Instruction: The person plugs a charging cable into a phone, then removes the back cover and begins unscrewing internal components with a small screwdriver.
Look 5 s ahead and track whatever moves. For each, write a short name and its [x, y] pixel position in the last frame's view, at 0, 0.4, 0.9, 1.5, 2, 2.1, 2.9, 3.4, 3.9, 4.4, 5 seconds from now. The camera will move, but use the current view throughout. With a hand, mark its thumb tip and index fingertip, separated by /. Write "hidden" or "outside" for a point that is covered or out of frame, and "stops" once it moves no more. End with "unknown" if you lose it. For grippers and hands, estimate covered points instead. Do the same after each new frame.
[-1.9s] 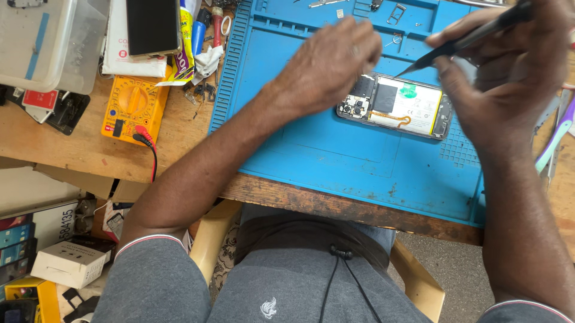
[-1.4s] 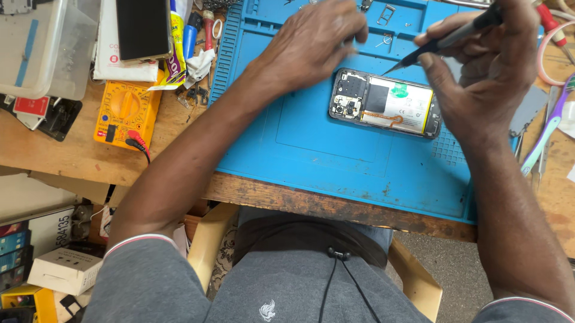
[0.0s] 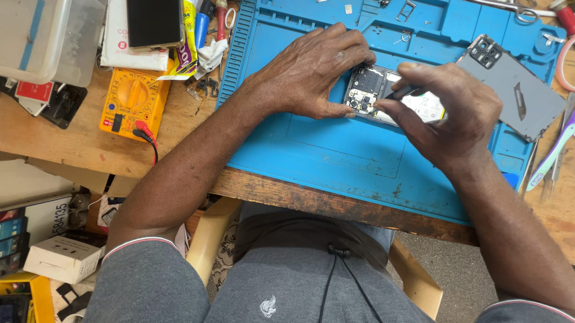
black and silver precision screwdriver: [402, 92] [402, 90] [402, 90] [405, 91] [403, 91] [402, 91] [404, 88] [441, 68] [482, 33] [394, 83] [388, 93]
left hand: [346, 119]/[370, 60] [383, 106]/[414, 40] [392, 117]/[419, 39] [390, 111]/[422, 30] [385, 113]/[425, 40] [383, 109]/[421, 41] [393, 122]/[410, 66] [376, 106]/[374, 95] [375, 26]/[382, 24] [339, 122]/[369, 57] [341, 124]/[374, 56]
right hand: [377, 106]/[406, 71] [397, 92]/[409, 57] [390, 103]/[404, 65] [391, 103]/[410, 64] [395, 99]/[403, 62] [391, 102]/[404, 61] [386, 98]/[412, 43] [421, 79]/[490, 9] [452, 48]/outside [380, 85]/[415, 40] [371, 105]/[392, 67]

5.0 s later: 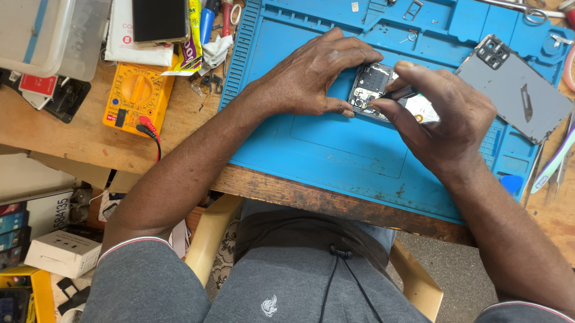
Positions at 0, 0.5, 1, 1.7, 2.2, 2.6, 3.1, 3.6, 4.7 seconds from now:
black and silver precision screwdriver: [395, 94] [389, 91] [387, 86] [388, 86] [387, 89] [393, 88] [425, 71] [497, 24] [382, 86]
left hand: [346, 125]/[380, 56] [373, 108]/[400, 58] [376, 107]/[404, 46] [378, 118]/[406, 54] [372, 106]/[398, 62] [373, 111]/[384, 75] [364, 111]/[365, 98] [385, 29]/[383, 27] [343, 111]/[368, 60]
right hand: [377, 106]/[400, 67] [374, 102]/[387, 66] [368, 102]/[389, 55] [372, 98]/[392, 62] [377, 100]/[400, 65] [385, 97]/[401, 61] [408, 81]/[462, 27] [474, 42]/outside [364, 98]/[392, 55]

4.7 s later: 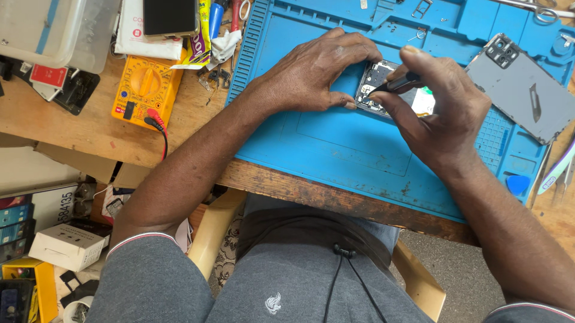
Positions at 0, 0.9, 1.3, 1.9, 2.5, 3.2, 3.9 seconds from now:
black and silver precision screwdriver: [394, 85] [386, 69] [387, 71] [391, 76] [387, 82] [392, 82] [409, 73]
left hand: [350, 111]/[378, 59] [375, 100]/[396, 40] [373, 97]/[400, 33] [376, 104]/[404, 37] [380, 116]/[408, 52] [374, 107]/[391, 63] [356, 106]/[355, 96]
right hand: [373, 98]/[405, 54] [375, 92]/[390, 46] [374, 94]/[395, 49] [376, 98]/[399, 46] [378, 94]/[406, 57] [379, 95]/[406, 51] [396, 84]/[453, 24]

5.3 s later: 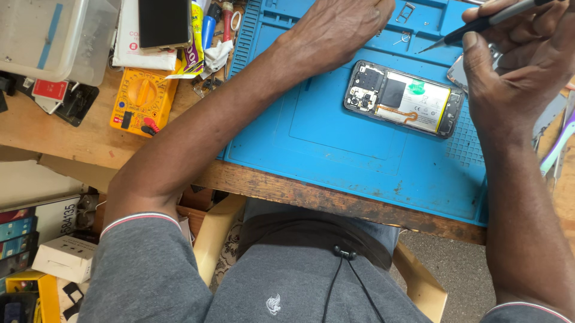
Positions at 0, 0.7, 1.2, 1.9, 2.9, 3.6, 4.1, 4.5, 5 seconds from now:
black and silver precision screwdriver: [485, 23] [481, 120] [465, 136] [526, 61] [476, 39] [448, 56] [443, 55] [442, 44] [439, 45]
opened smartphone with exposed battery: [403, 100] [401, 102] [396, 91] [379, 91] [360, 97] [356, 93] stops
left hand: [368, 14]/[373, 15] [353, 125]/[380, 60] [334, 111]/[359, 52] [339, 99]/[353, 55] [316, 126]/[335, 61] [317, 117]/[332, 63] [363, 89]/[393, 32] [425, 65]/[443, 6] [429, 78]/[451, 4]
right hand: [479, 50]/[512, 21] [474, 108]/[468, 70] [456, 130]/[460, 94] [563, 29]/[538, 37] [483, 41]/[514, 11] [443, 61]/[476, 27] [424, 63]/[461, 28] [434, 56]/[456, 9] [433, 59]/[456, 14]

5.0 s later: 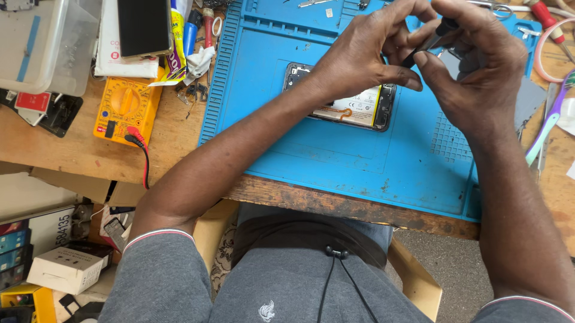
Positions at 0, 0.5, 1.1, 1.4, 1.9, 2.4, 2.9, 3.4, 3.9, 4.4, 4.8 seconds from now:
black and silver precision screwdriver: [424, 47] [431, 50] [427, 48] [428, 50] [430, 52] [441, 43] [448, 36] [465, 29] [436, 62] stops
left hand: [416, 78]/[434, 5] [417, 73]/[434, 17] [417, 75]/[435, 40] [423, 72]/[436, 37] [389, 69]/[401, 51] [371, 84]/[369, 74] [387, 74]/[381, 69] [363, 31]/[365, 28] [367, 115]/[370, 81] [358, 139]/[381, 80] [357, 128]/[378, 68]
right hand: [419, 60]/[439, 16] [416, 62]/[450, 10] [422, 63]/[447, 22] [429, 59]/[446, 24] [419, 69]/[446, 22] [423, 66]/[470, 7] [448, 59]/[501, 3] [465, 51]/[501, 10] [424, 69]/[453, 22] [417, 75]/[446, 28] [422, 66]/[454, 28]

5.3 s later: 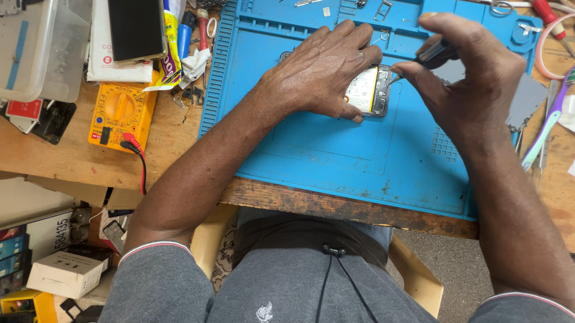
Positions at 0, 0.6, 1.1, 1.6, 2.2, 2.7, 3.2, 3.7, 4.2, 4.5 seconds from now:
black and silver precision screwdriver: [426, 59] [424, 49] [418, 46] [421, 48] [421, 47] [421, 46] [455, 22] [447, 29] [415, 57] [416, 59]
left hand: [353, 126]/[372, 63] [407, 70]/[416, 8] [415, 79]/[426, 11] [413, 68]/[425, 21] [414, 66]/[428, 22] [395, 71]/[395, 49] [378, 44]/[374, 43] [359, 52]/[363, 38] [355, 119]/[367, 63] [354, 120]/[367, 62]
right hand: [398, 68]/[427, 27] [413, 54]/[433, 5] [413, 59]/[428, 18] [414, 59]/[439, 15] [416, 57]/[438, 13] [416, 57]/[448, 9] [460, 37]/[492, 10] [446, 44]/[475, 10] [410, 66]/[434, 25] [404, 68]/[435, 25]

